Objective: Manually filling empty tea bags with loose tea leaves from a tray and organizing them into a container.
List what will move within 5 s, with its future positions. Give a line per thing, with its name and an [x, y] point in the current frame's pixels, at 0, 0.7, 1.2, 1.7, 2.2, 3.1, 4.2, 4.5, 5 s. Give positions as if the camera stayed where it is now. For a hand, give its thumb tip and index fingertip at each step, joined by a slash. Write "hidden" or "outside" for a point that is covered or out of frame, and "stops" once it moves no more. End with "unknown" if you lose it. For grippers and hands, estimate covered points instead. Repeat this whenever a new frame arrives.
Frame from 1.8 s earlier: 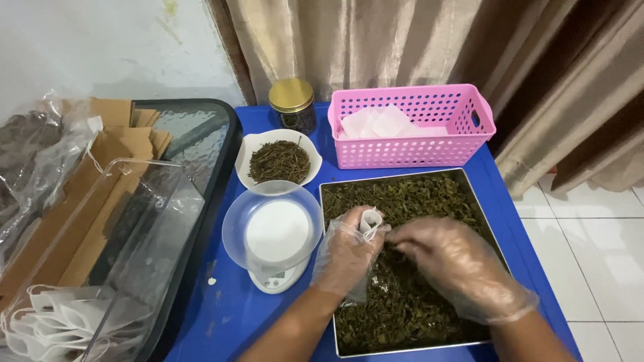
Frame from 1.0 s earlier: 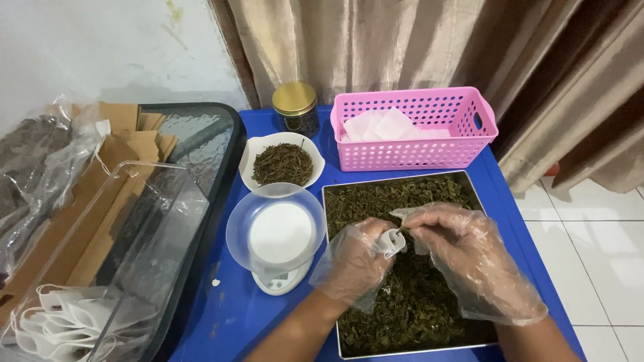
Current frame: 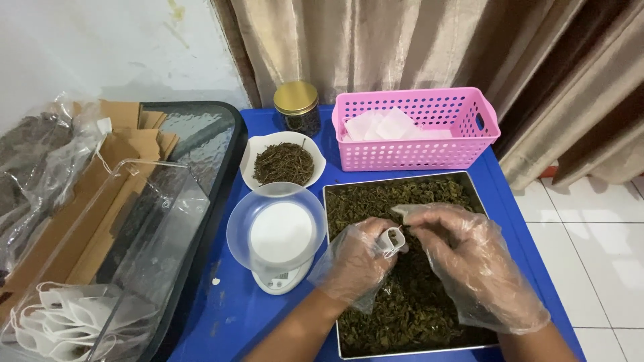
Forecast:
white drawstring tea bag: [391, 240] [387, 233] [370, 212] [385, 225] [385, 231] [387, 230] [350, 213] stops
left hand: [397, 250]/[401, 236] [399, 245]/[405, 237] [353, 235]/[379, 217] [388, 231]/[393, 214] [386, 227]/[391, 227] [377, 224]/[383, 226] [371, 214]/[352, 210] [371, 217]/[363, 206] [370, 217]/[363, 207]
right hand: [415, 234]/[400, 224] [405, 237]/[397, 227] [404, 254]/[384, 238] [402, 233]/[395, 214] [403, 236]/[395, 225] [408, 227]/[397, 225] [407, 243]/[394, 238] [394, 240]/[390, 244] [396, 237]/[393, 237]

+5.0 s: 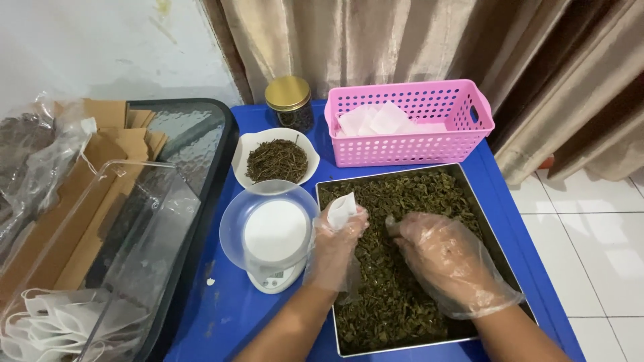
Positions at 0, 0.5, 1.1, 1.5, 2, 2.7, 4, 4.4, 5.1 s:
white drawstring tea bag: [342, 210] [378, 230] [381, 237] [380, 236] [381, 238] [379, 239] [378, 235] [374, 225] [346, 212]
left hand: [364, 213]/[357, 203] [393, 238]/[391, 232] [397, 243]/[394, 240] [393, 242]/[387, 242] [392, 246]/[394, 244] [391, 248]/[395, 239] [387, 245]/[393, 241] [379, 232]/[388, 223] [358, 212]/[353, 202]
right hand: [390, 233]/[387, 233] [410, 209]/[412, 201] [400, 228]/[394, 215] [402, 227]/[396, 222] [400, 231]/[392, 222] [395, 235]/[384, 226] [397, 235]/[388, 229] [395, 227]/[386, 222] [381, 244]/[376, 244]

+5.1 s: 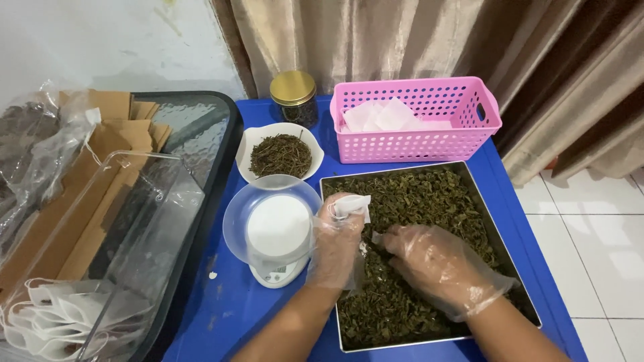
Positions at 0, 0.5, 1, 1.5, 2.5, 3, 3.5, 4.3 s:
white drawstring tea bag: [351, 208] [363, 212] [379, 221] [387, 228] [388, 228] [388, 229] [383, 225] [382, 229]
left hand: [363, 208]/[359, 198] [373, 219]/[369, 206] [386, 232]/[387, 220] [392, 237]/[392, 225] [394, 243]/[393, 227] [393, 241]/[393, 227] [393, 235]/[394, 224] [396, 237]/[397, 219]
right hand: [386, 241]/[381, 241] [407, 223]/[402, 211] [418, 209]/[415, 204] [408, 219]/[401, 213] [421, 209]/[413, 200] [417, 214]/[413, 204] [405, 227]/[396, 219] [396, 239]/[385, 222]

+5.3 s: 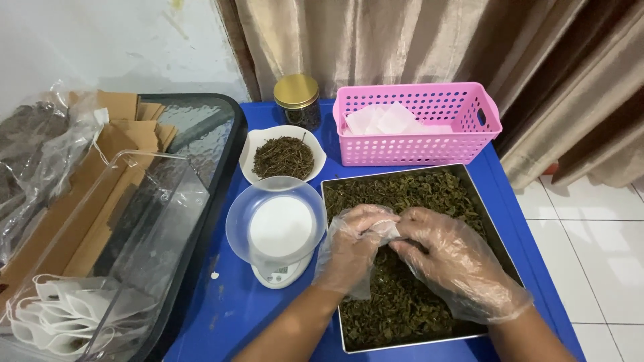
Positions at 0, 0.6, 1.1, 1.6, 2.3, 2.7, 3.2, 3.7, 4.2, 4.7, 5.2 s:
white drawstring tea bag: [386, 229] [375, 207] [376, 211] [390, 221] [393, 224] [379, 215] [375, 212] [388, 221] [395, 225] [388, 222] [389, 222]
left hand: [383, 228]/[400, 221] [383, 223]/[374, 202] [391, 222]/[381, 204] [388, 235]/[392, 215] [391, 240]/[396, 220] [388, 232]/[386, 210] [382, 225]/[385, 207] [397, 239]/[392, 218] [401, 246]/[402, 231] [395, 238]/[390, 220] [396, 234]/[400, 222]
right hand: [396, 241]/[391, 242] [421, 232]/[410, 223] [405, 240]/[401, 235] [412, 213]/[409, 210] [410, 211]/[404, 203] [408, 230]/[400, 221] [407, 233]/[396, 243] [415, 214]/[410, 209] [407, 218]/[403, 210] [409, 220]/[401, 213] [401, 227]/[394, 219]

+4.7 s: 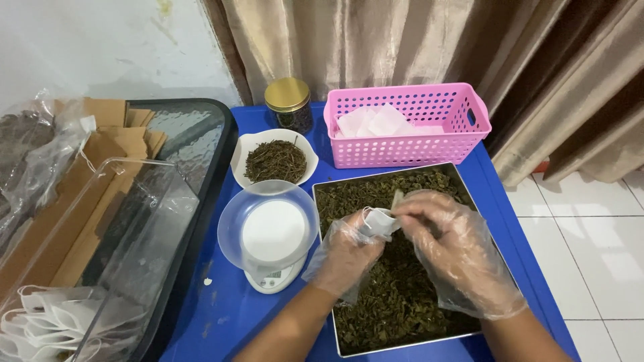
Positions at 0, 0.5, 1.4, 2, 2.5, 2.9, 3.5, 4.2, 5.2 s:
white drawstring tea bag: [379, 223] [380, 224] [380, 230] [381, 227] [378, 215] [376, 212] [373, 212] [378, 216] [387, 229]
left hand: [387, 240]/[382, 221] [387, 235]/[391, 223] [384, 229]/[387, 223] [389, 234]/[393, 223] [376, 217]/[378, 223] [375, 213]/[376, 219] [374, 212]/[376, 215] [373, 225]/[375, 202] [386, 243]/[391, 223]
right hand: [398, 221]/[391, 214] [392, 228]/[385, 221] [381, 249]/[370, 240] [396, 237]/[384, 227] [385, 351]/[388, 344] [392, 344]/[402, 349] [408, 252]/[394, 230] [425, 217]/[415, 203] [403, 222]/[393, 214]

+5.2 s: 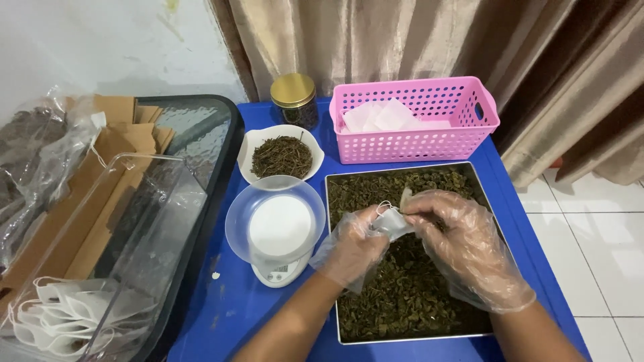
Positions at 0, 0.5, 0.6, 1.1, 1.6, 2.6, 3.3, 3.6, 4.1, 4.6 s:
white drawstring tea bag: [391, 223] [388, 219] [386, 219] [373, 208] [372, 211] [386, 219] [390, 224] [391, 225] [383, 222] [382, 218]
left hand: [390, 238]/[395, 218] [389, 232]/[387, 204] [390, 231]/[393, 206] [371, 227]/[366, 200] [377, 226]/[371, 202] [382, 236]/[386, 217] [385, 238]/[388, 213] [386, 237]/[390, 217] [385, 233]/[388, 213] [383, 228]/[393, 223]
right hand: [407, 216]/[397, 208] [405, 217]/[395, 208] [398, 220]/[390, 211] [399, 233]/[392, 222] [398, 245]/[391, 242] [410, 208]/[407, 200] [405, 218]/[398, 214] [403, 217]/[395, 209] [388, 221]/[388, 219] [391, 230]/[380, 216]

